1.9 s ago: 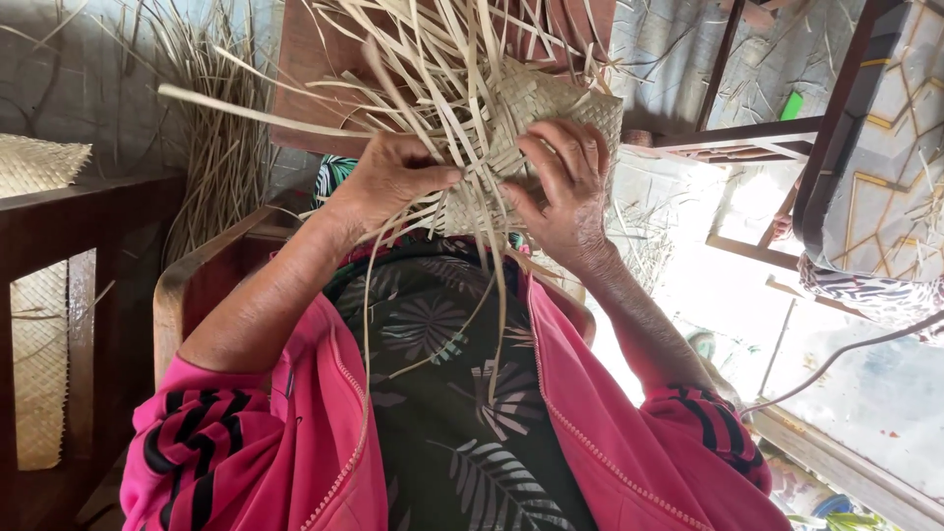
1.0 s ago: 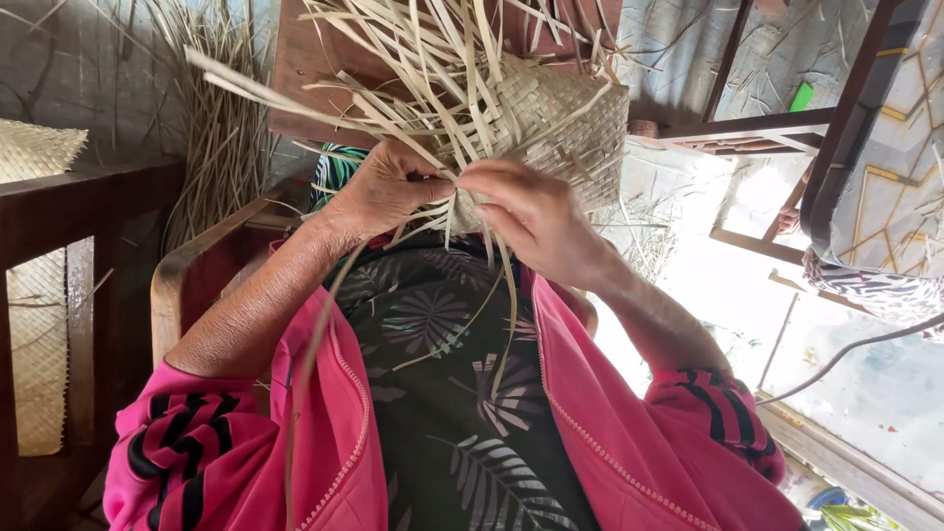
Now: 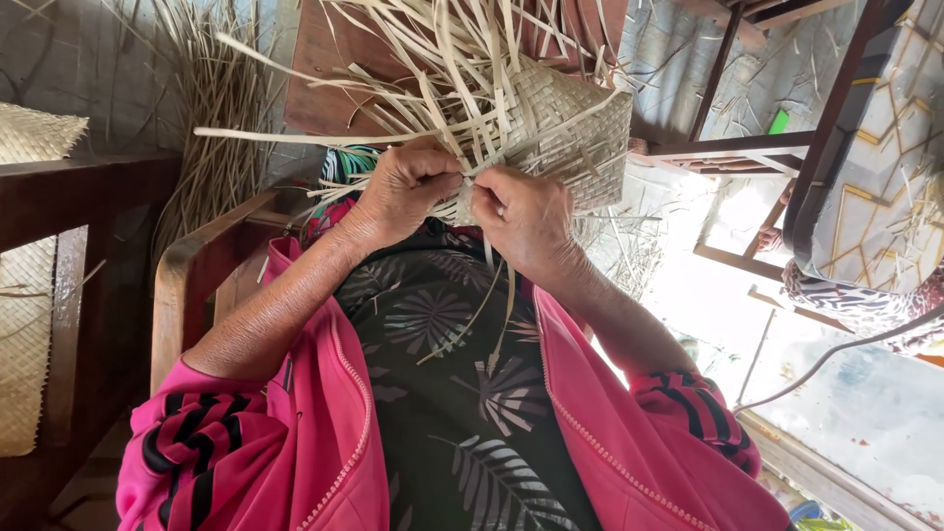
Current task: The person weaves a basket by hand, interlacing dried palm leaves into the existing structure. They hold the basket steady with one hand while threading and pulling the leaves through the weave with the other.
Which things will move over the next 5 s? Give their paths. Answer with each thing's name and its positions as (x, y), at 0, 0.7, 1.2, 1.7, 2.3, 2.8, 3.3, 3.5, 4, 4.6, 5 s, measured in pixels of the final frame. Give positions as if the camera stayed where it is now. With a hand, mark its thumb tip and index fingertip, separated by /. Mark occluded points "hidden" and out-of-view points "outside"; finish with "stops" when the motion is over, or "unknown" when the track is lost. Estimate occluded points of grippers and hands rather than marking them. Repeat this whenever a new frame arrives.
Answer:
left hand: (462, 177)/(467, 175) (465, 169)/(458, 179) (467, 172)/(457, 182) (462, 174)/(465, 174) (466, 165)/(467, 170) (473, 172)/(464, 178) (465, 165)/(463, 179) (461, 166)/(453, 183) (474, 163)/(453, 184) (481, 175)/(467, 190) (479, 171)/(465, 186)
right hand: (475, 187)/(478, 193) (518, 123)/(528, 134) (472, 162)/(461, 153) (461, 150)/(467, 155) (476, 169)/(475, 167) (467, 144)/(459, 139) (477, 160)/(478, 155) (481, 197)/(487, 195) (493, 193)/(479, 161) (474, 200)/(485, 163) (496, 202)/(480, 155)

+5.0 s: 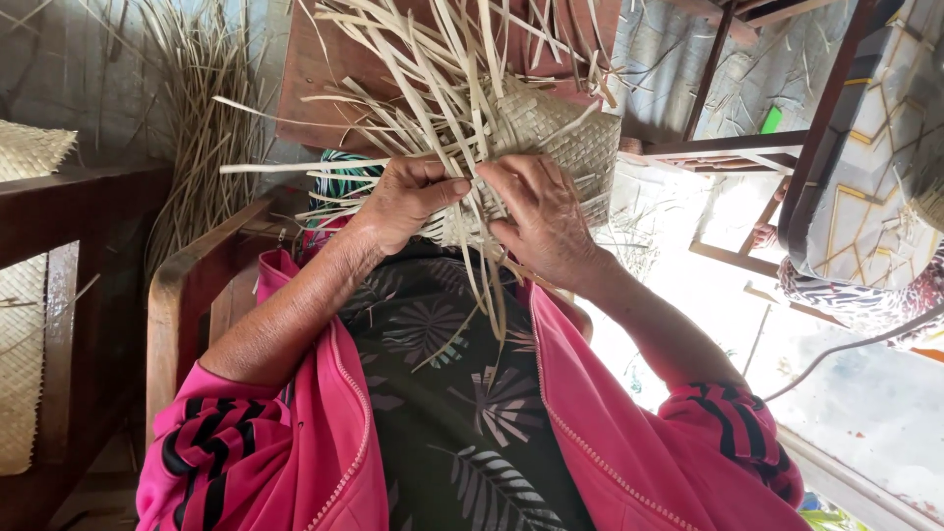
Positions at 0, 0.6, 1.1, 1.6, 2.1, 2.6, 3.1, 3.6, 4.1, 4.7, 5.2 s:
left hand: (475, 183)/(461, 198) (474, 187)/(462, 200) (482, 189)/(462, 201) (472, 179)/(452, 204) (479, 192)/(482, 194) (490, 193)/(484, 194) (478, 189)/(471, 205) (481, 201)/(479, 194) stops
right hand: (492, 212)/(476, 167) (475, 165)/(471, 165) (484, 172)/(476, 170) (485, 190)/(481, 198) (493, 196)/(485, 196) (485, 154)/(482, 152) (479, 169)/(481, 163) (484, 189)/(483, 187) (505, 190)/(509, 189) (514, 178)/(511, 186) (491, 200)/(492, 201)

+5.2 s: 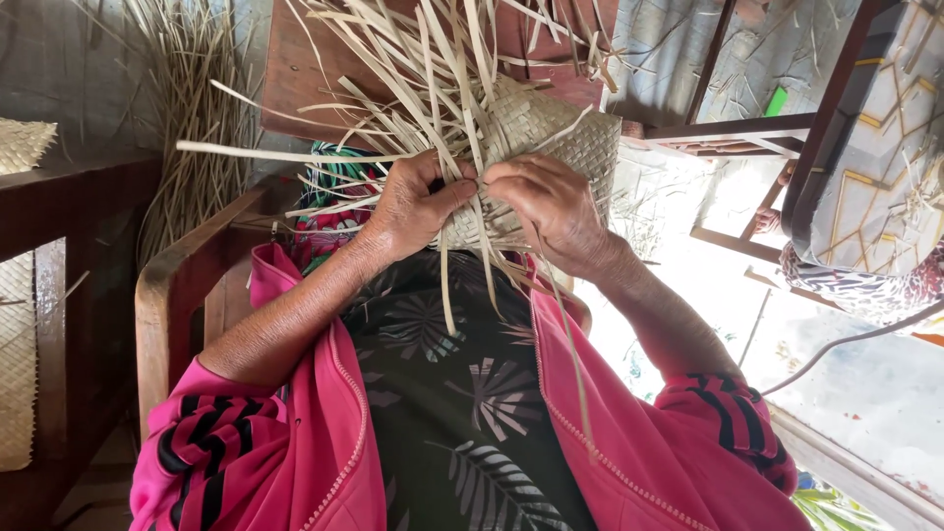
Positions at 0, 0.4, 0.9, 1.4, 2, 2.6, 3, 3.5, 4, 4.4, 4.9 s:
left hand: (478, 191)/(480, 184) (479, 194)/(472, 191) (468, 187)/(467, 201) (479, 202)/(473, 203) (489, 189)/(469, 199) (483, 189)/(483, 173) (491, 194)/(467, 164) (490, 195)/(444, 190) (489, 195)/(469, 171) (489, 192)/(466, 170) (496, 198)/(440, 166)
right hand: (487, 192)/(488, 193) (472, 161)/(471, 161) (486, 179)/(490, 182) (477, 149)/(482, 153) (493, 249)/(498, 256) (525, 174)/(524, 171) (524, 170)/(500, 159) (739, 32)/outside (581, 157)/(583, 84) (496, 199)/(472, 178) (504, 190)/(491, 185)

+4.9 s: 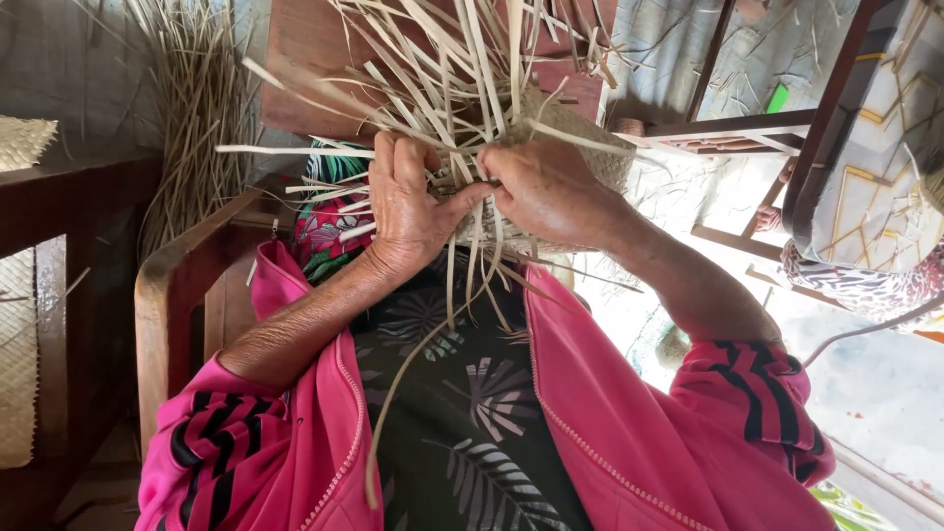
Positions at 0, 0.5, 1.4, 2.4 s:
left hand: (495, 194)/(438, 162) (494, 186)/(455, 184) (484, 193)/(458, 198) (466, 199)/(470, 204)
right hand: (503, 186)/(490, 181) (495, 171)/(494, 170) (522, 190)/(516, 182) (483, 221)/(474, 207)

